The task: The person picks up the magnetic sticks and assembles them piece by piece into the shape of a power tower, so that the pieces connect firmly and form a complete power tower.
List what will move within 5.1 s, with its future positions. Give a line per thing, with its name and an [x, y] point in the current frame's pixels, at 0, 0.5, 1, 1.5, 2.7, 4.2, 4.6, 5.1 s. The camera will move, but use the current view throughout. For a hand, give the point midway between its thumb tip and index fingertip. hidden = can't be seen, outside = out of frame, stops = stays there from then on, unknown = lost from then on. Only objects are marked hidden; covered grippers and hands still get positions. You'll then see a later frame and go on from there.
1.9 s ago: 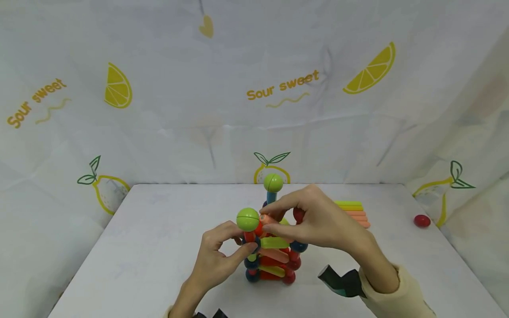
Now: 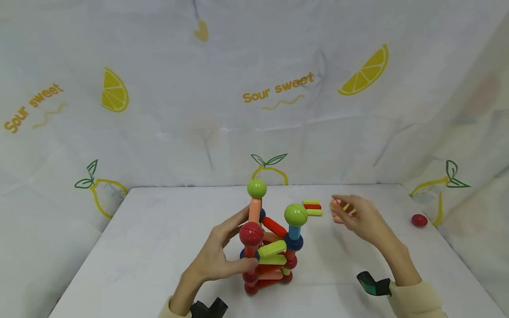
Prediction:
magnetic stick-and-ball tower: [270, 245] [270, 243] [268, 244] [268, 246] [269, 245] [269, 245] [268, 242] [260, 238]
long pink magnetic stick: [254, 211] [257, 211] [257, 210] [257, 210] [257, 210] [257, 210] [259, 205] [262, 201]
long pink magnetic stick: [339, 209] [274, 189] [268, 225] [266, 228] [268, 234] [273, 237] [270, 233] [257, 226]
left hand: [261, 230] [261, 242] [260, 249] [262, 249] [261, 247] [258, 252] [255, 245] [257, 230]
right hand: [339, 207] [277, 192] [268, 234] [270, 238] [266, 241] [291, 242] [289, 244] [287, 254]

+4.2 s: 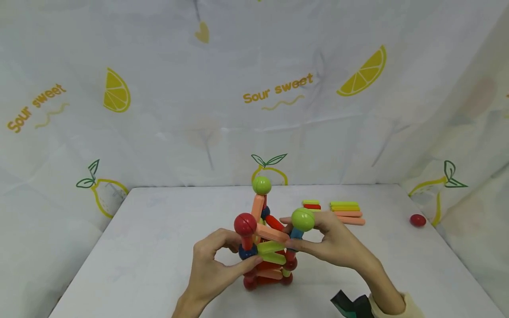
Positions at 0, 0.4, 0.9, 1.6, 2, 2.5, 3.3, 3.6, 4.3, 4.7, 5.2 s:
magnetic stick-and-ball tower: [269, 243] [268, 240] [260, 236] [272, 242] [270, 243] stops
long pink magnetic stick: [257, 208] [259, 204] [262, 200] [276, 210] [276, 215] stops
long pink magnetic stick: [273, 234] [270, 229] [257, 224] [255, 211] [256, 214] [258, 215] [258, 211] stops
long pink magnetic stick: [351, 221] [351, 221] [351, 221] [347, 219] [343, 220] [331, 191] [266, 229] [267, 233] [272, 238] stops
left hand: [258, 249] [255, 243] [257, 229] [264, 233] [263, 245] [254, 232] [256, 241] [257, 241] [264, 250] stops
right hand: [290, 240] [289, 242] [286, 252] [341, 219] [344, 225] [333, 192] [267, 232] [264, 239] [286, 209] [330, 197] [316, 218]

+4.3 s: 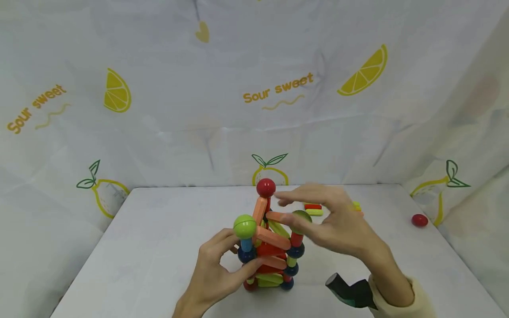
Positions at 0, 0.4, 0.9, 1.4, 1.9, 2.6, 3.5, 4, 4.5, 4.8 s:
magnetic stick-and-ball tower: [270, 244] [268, 243] [268, 243] [268, 243] [268, 243] [267, 243] [266, 243] [269, 243] [263, 242] [255, 236]
long pink magnetic stick: [259, 211] [259, 211] [259, 211] [259, 211] [259, 211] [259, 207] [257, 206] [260, 208] [261, 206] [259, 198]
long pink magnetic stick: [273, 238] [272, 237] [272, 237] [272, 237] [272, 237] [270, 237] [269, 238] [272, 239] [261, 238] [246, 226]
short lime magnetic stick: [314, 212] [314, 212] [313, 212] [312, 215] [308, 188] [273, 218] [268, 221] [272, 224] [262, 220] [245, 207]
left hand: [264, 250] [263, 249] [261, 249] [261, 248] [260, 246] [251, 225] [250, 224] [261, 241] [250, 234] [229, 205]
right hand: [286, 210] [331, 197] [317, 218] [318, 219] [311, 192] [273, 226] [299, 182] [310, 212] [315, 219] [311, 214]

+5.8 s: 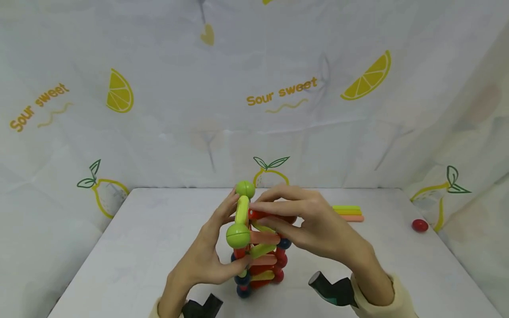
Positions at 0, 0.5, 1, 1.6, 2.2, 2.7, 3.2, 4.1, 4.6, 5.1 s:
magnetic stick-and-ball tower: [258, 243] [258, 244] [257, 244] [247, 239] [246, 239] [260, 240] [265, 241] [265, 236] [266, 242] [269, 242]
long pink magnetic stick: [265, 238] [262, 240] [261, 240] [241, 233] [241, 234] hidden hidden hidden hidden hidden
long pink magnetic stick: [263, 205] [264, 210] [264, 215] hidden hidden [268, 229] [270, 234] [265, 230] [267, 238] [273, 240]
long pink magnetic stick: hidden hidden hidden [247, 204] [246, 204] [260, 209] hidden hidden [276, 215] [277, 215]
short lime magnetic stick: [242, 211] [243, 209] [243, 209] [239, 196] [239, 195] [258, 195] [265, 194] [270, 190] [281, 204] [283, 204]
short red magnetic stick: [262, 216] [253, 227] [258, 226] [240, 217] [237, 215] [241, 209] [248, 206] [250, 198] [255, 201] [257, 202]
short lime magnetic stick: [311, 205] [311, 205] [311, 205] [311, 205] [307, 213] [303, 181] [276, 214] [264, 217] [266, 222] [269, 222]
left hand: [252, 227] [247, 223] [249, 212] [230, 199] [258, 208] [250, 207] [253, 204] [258, 198] [260, 204] [267, 212]
right hand: [263, 221] [256, 237] [270, 214] [308, 189] [311, 216] [305, 183] [275, 220] [262, 224] [336, 189] [346, 224]

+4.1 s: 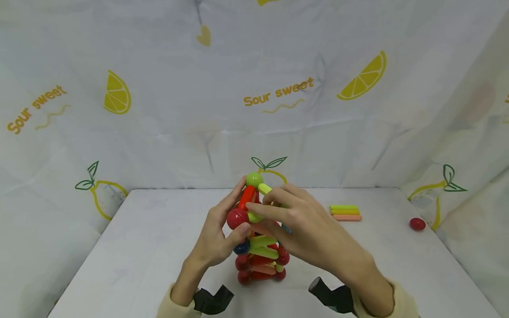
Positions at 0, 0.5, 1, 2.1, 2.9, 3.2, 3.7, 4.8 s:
magnetic stick-and-ball tower: [262, 236] [264, 242] [266, 241] [266, 243] [266, 243] [266, 243] [266, 243] [270, 245]
long pink magnetic stick: [262, 230] [264, 238] [270, 240] [270, 241] [270, 241] [270, 241] [270, 241] [276, 243]
long pink magnetic stick: [347, 217] [347, 217] [343, 219] [275, 168] [265, 173] stops
short lime magnetic stick: [266, 190] [278, 204] stops
short red magnetic stick: [247, 198] [252, 201] [254, 202] [254, 203] stops
short lime magnetic stick: [260, 216] [263, 222] [266, 222] [266, 223] [266, 223] [266, 223] [266, 223] [272, 226]
long yellow magnetic stick: [345, 212] [345, 212] [345, 212] [345, 212] [345, 212] [345, 212] [338, 211] [297, 194]
left hand: [255, 198] [257, 204] [264, 212] [265, 213] stops
right hand: [258, 224] [333, 188] [344, 223] [281, 166] [271, 172] [311, 160] [345, 216] [300, 188]

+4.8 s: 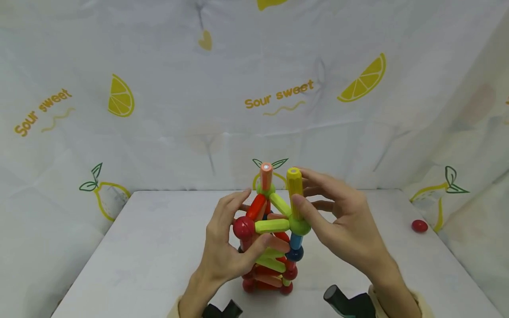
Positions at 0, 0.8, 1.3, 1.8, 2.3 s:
magnetic stick-and-ball tower: [270, 245] [269, 244] [269, 244] [269, 244] [279, 239]
short red magnetic stick: [256, 207] [256, 207] [256, 207] [256, 208] [272, 220]
short lime magnetic stick: [272, 226] [272, 226] [272, 226] [272, 227] [299, 218]
long yellow magnetic stick: [296, 194] [285, 195] [285, 195] [285, 195] [298, 183]
long lime magnetic stick: hidden hidden [338, 208] [338, 218] [339, 183]
left hand: [268, 212] [273, 211] [257, 207] [259, 207] [280, 220]
right hand: [300, 189] [303, 181] [347, 209] [346, 218] [344, 179]

